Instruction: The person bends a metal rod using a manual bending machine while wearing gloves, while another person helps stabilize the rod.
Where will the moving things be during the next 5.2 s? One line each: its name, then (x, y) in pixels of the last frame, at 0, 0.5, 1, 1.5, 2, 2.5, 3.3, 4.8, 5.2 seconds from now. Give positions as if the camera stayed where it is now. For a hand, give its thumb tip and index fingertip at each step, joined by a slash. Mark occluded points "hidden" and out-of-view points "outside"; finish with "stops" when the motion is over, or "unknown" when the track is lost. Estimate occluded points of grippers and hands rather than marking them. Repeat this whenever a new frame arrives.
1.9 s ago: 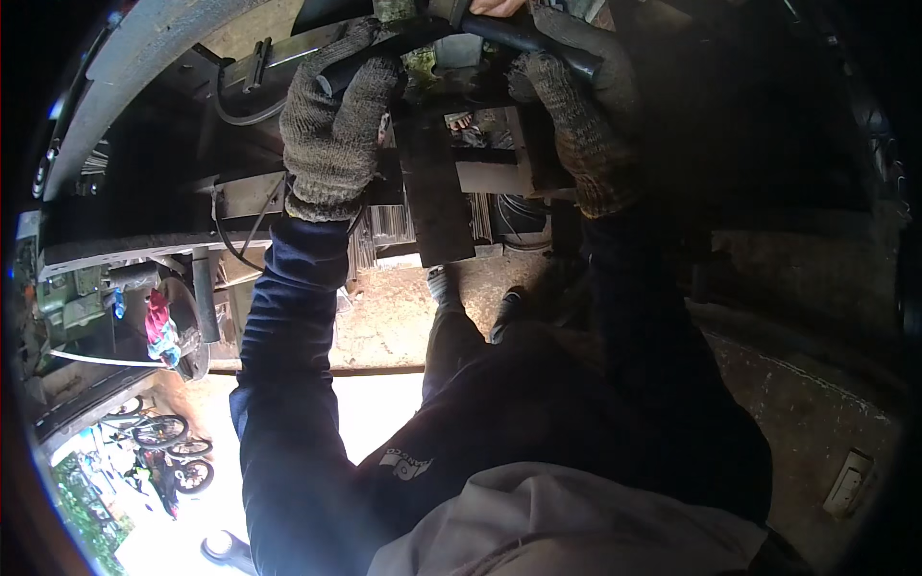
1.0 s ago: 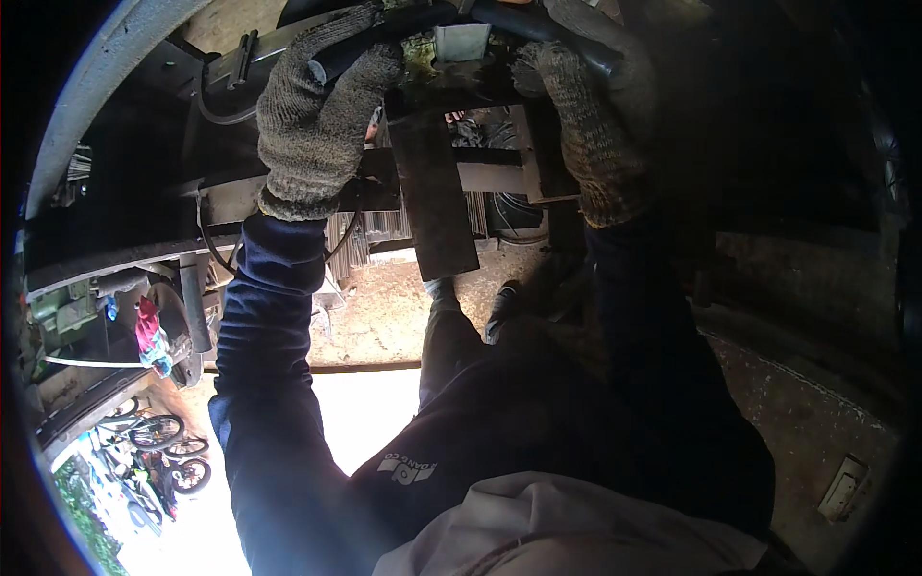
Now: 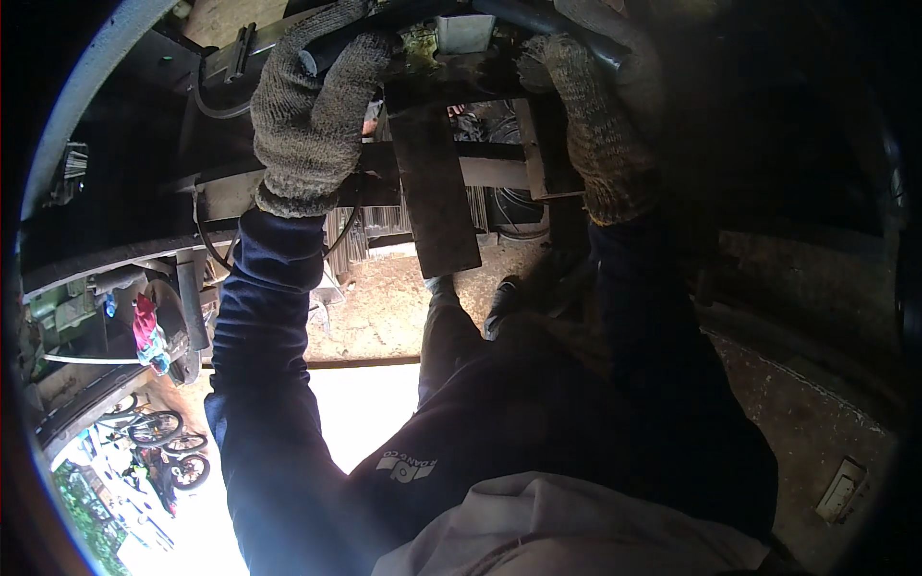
left hand: (356, 55)/(351, 21) (360, 60)/(353, 21) (381, 58)/(363, 14) (379, 61)/(356, 17) (379, 63)/(357, 17) (380, 61)/(355, 20) (389, 63)/(363, 15) (349, 67)/(376, 27) (362, 58)/(334, 14)
right hand: (557, 22)/outside (563, 40)/outside (559, 47)/(567, 10) (571, 46)/outside (560, 47)/(567, 3) (568, 57)/(576, 6) (555, 56)/(570, 8) (578, 46)/(581, 8) (576, 43)/(583, 4)

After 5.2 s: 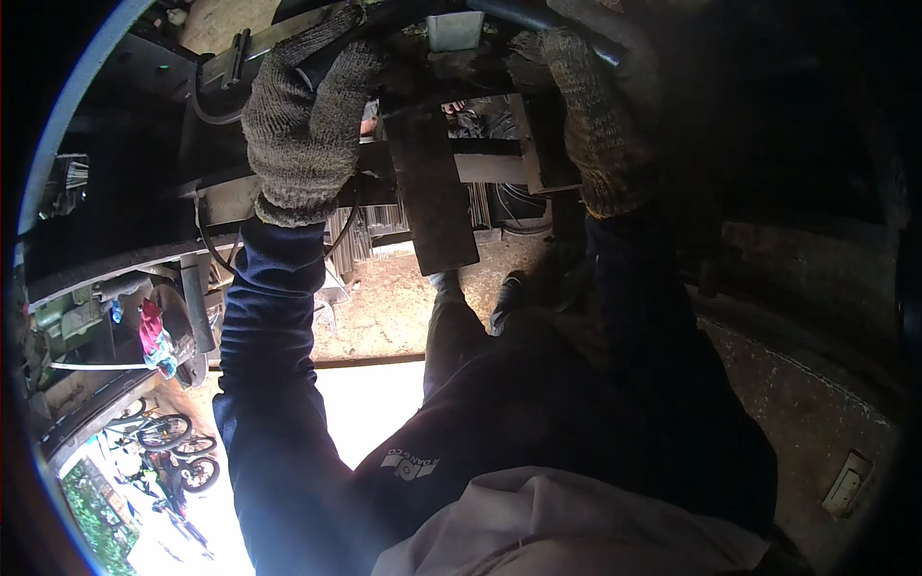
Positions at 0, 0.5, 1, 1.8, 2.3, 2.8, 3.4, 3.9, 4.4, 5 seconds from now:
left hand: (351, 62)/(322, 20) (351, 60)/(324, 25) (350, 55)/(331, 24) (350, 62)/(321, 25) (354, 52)/(335, 23) (361, 53)/(337, 20) (341, 75)/(375, 31) (334, 76)/(343, 27) (348, 67)/(349, 30) (360, 60)/(354, 23)
right hand: (562, 36)/outside (548, 37)/outside (541, 34)/outside (543, 45)/outside (544, 32)/outside (534, 49)/outside (545, 28)/outside (565, 16)/outside (557, 34)/outside (556, 33)/outside

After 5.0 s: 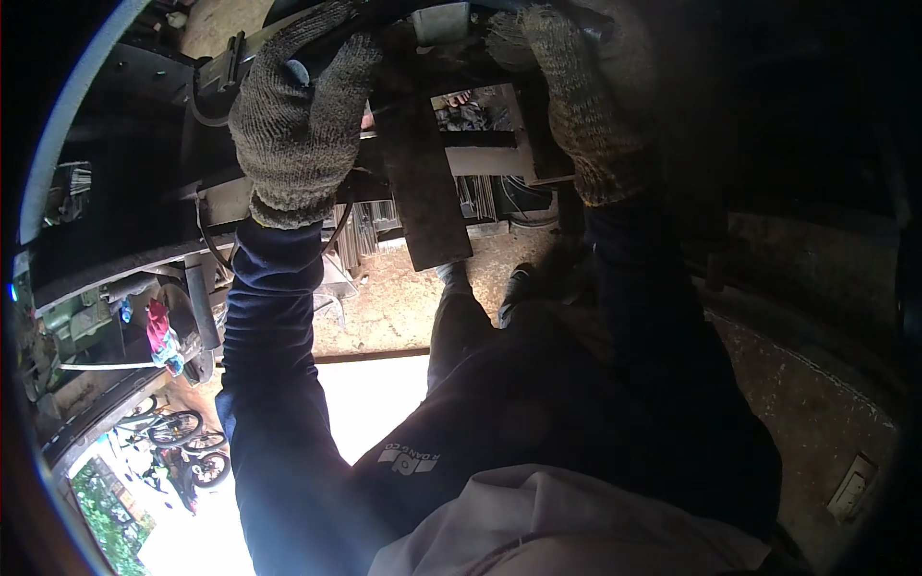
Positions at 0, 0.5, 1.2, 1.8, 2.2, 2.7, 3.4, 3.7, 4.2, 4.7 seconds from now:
left hand: (349, 56)/(341, 20) (336, 48)/(354, 14) (354, 47)/(337, 16) (340, 54)/(322, 24) (323, 52)/(305, 25) (331, 38)/(320, 18) (358, 40)/(329, 12) (354, 43)/(333, 13) (360, 39)/(331, 10) (348, 36)/(324, 15)
right hand: (546, 19)/outside (541, 2)/outside (532, 20)/outside (506, 37)/outside (511, 33)/outside (536, 9)/outside outside outside outside outside

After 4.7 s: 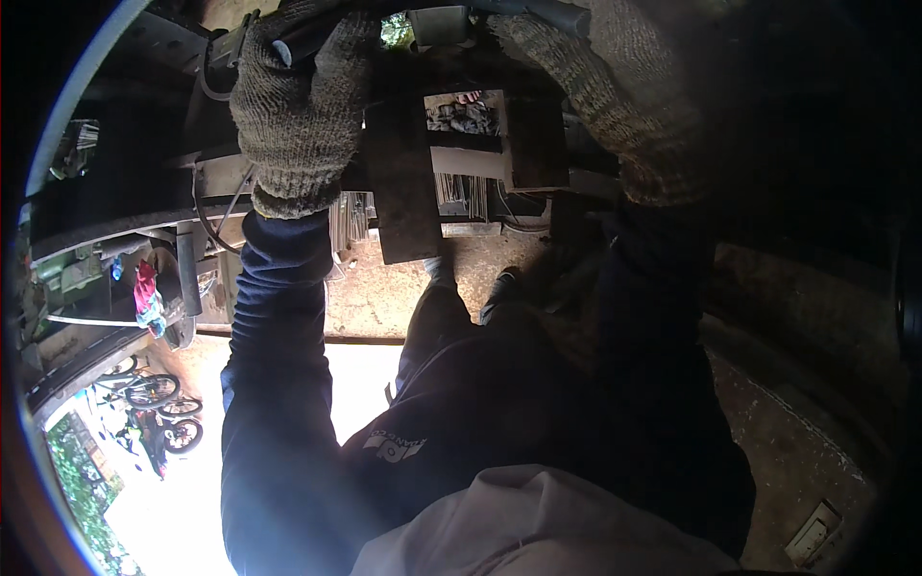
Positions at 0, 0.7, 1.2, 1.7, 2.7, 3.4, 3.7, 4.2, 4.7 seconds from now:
left hand: (345, 31)/(326, 7) (354, 28)/(332, 3) (335, 46)/(330, 7) (343, 50)/(327, 26) (321, 19)/outside (313, 43)/(316, 9) (339, 44)/(335, 15) (347, 46)/outside (329, 51)/(326, 14)

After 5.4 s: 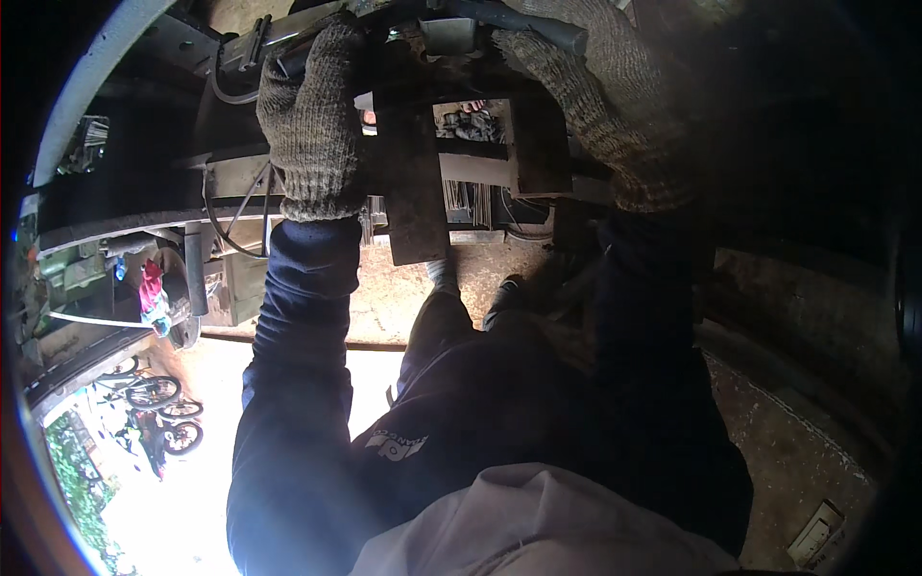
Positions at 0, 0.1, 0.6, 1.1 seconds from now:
left hand: (340, 67)/(342, 22) (353, 48)/(339, 19) (356, 45)/(343, 20) (360, 41)/(346, 18)
right hand: outside outside outside (549, 4)/outside

